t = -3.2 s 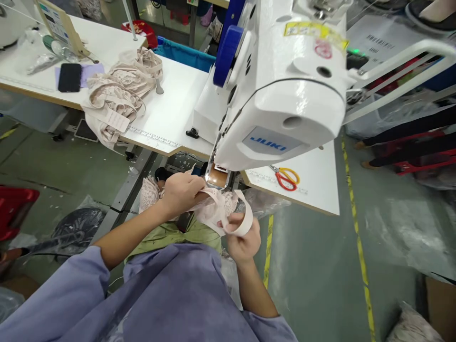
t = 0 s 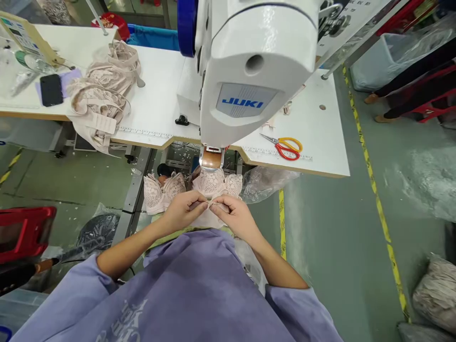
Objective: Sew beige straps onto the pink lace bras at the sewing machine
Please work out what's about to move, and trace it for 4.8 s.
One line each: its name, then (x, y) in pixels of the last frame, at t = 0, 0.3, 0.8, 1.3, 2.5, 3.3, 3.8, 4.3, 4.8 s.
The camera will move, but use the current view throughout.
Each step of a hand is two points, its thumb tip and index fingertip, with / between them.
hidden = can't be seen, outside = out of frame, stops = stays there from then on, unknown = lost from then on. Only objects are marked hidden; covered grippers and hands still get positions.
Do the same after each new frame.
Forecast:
left hand: (206, 204)/(206, 208) (208, 206)/(211, 208) (206, 217)/(207, 219) (204, 207)/(203, 210) (214, 203)/(219, 201) (215, 199)/(216, 197) (213, 197)/(214, 196) (217, 198)/(219, 199) (216, 199)/(217, 198)
right hand: (211, 206)/(209, 207) (221, 203)/(219, 204) (208, 230)/(205, 233) (208, 216)/(203, 220) (225, 194)/(221, 197) (221, 202)/(216, 203) (226, 194)/(223, 196) (225, 199)/(221, 202) (222, 202)/(219, 202)

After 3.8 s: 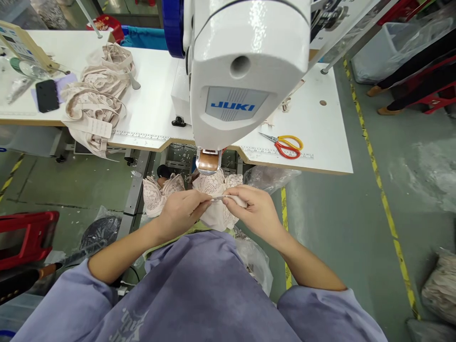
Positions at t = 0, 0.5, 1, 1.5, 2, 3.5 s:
pink lace bra: (219, 201) (220, 202) (220, 200) (220, 192) (217, 187) (225, 179)
left hand: (210, 202)/(211, 201) (214, 203)/(216, 203) (214, 204)/(215, 202) (202, 175)/(205, 171) (190, 169)/(206, 165) (197, 171)/(206, 163)
right hand: (224, 198)/(221, 200) (223, 203)/(219, 206) (220, 206)/(217, 206) (216, 167)/(217, 174) (218, 161)/(224, 169) (221, 157)/(221, 160)

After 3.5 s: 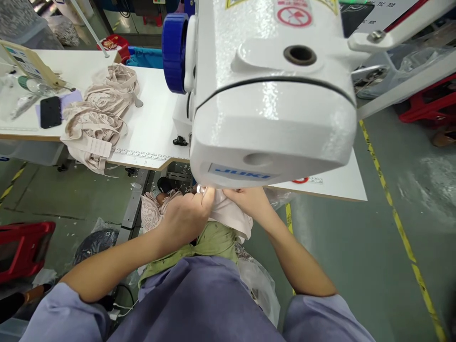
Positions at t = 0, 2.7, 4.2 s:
pink lace bra: (229, 213) (185, 261) (223, 238)
left hand: (198, 203)/(208, 194) (178, 241)/(175, 245) (207, 223)/(206, 232)

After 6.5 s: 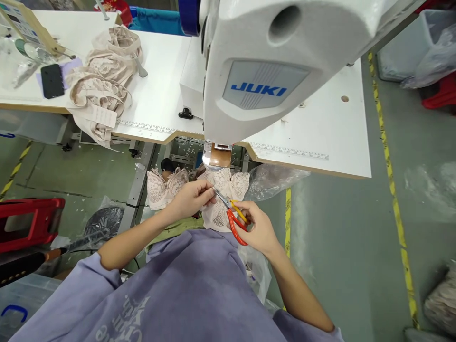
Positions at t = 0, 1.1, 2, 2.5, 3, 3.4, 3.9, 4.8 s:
pink lace bra: (222, 198) (216, 199) (237, 181) (235, 177) (235, 171) (231, 171) (234, 173) (229, 180)
red and yellow scissors: (235, 217) (303, 140) stops
left hand: (217, 190)/(214, 199) (198, 184)/(198, 188) (215, 167)/(218, 163) (213, 161)/(215, 157) (213, 162)/(213, 159) (209, 160)/(209, 158) (215, 162)/(212, 164) (210, 171)/(214, 167)
right hand: (232, 222)/(233, 207) (260, 170)/(257, 168) (232, 146)/(234, 147) (231, 141)/(233, 146) (230, 141)/(233, 147) (230, 136)/(232, 142) (233, 134)/(229, 135) unknown

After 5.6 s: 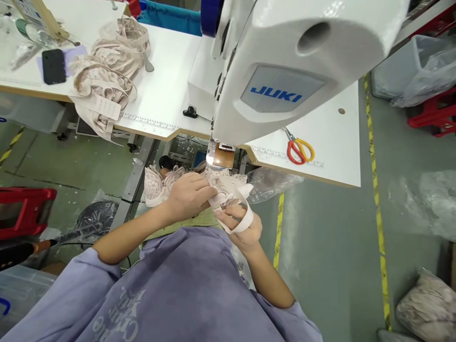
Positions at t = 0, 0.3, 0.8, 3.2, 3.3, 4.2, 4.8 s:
pink lace bra: (227, 192) (229, 190) (225, 190) (222, 181) (232, 193) (219, 214) (229, 203)
left hand: (214, 193)/(212, 196) (214, 198)/(216, 199) (211, 211)/(211, 212) (186, 166)/(179, 167) unknown
right hand: (221, 214)/(217, 213) (221, 215)/(217, 214) (221, 223)/(220, 222) (256, 175)/(250, 186) (246, 183)/(238, 193) (294, 95)/(292, 101) (303, 83)/(304, 87)

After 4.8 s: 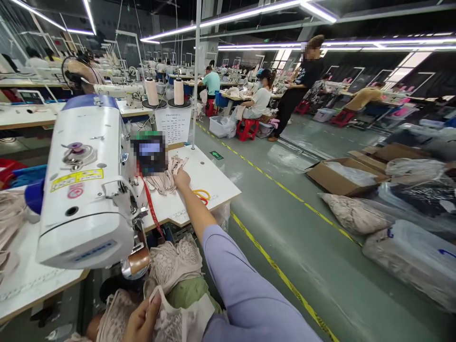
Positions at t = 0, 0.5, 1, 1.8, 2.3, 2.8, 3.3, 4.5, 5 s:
pink lace bra: (177, 304) (164, 318) (164, 328) outside (174, 322) (174, 310) (168, 313) (149, 300) (147, 298)
beige strap: (178, 166) (183, 185) (172, 303) (172, 272) (158, 285) (158, 293) (155, 273) (147, 263) (149, 263)
left hand: (159, 295)/(169, 300) (140, 302)/(146, 304) unknown
right hand: (174, 173)/(177, 174) (179, 175)/(177, 180) (170, 258)/(175, 268) (163, 307)/(159, 308) (152, 299)/(151, 298) (154, 307)/(154, 305) (155, 278)/(153, 281) (142, 243)/(143, 239) (139, 242)/(139, 242)

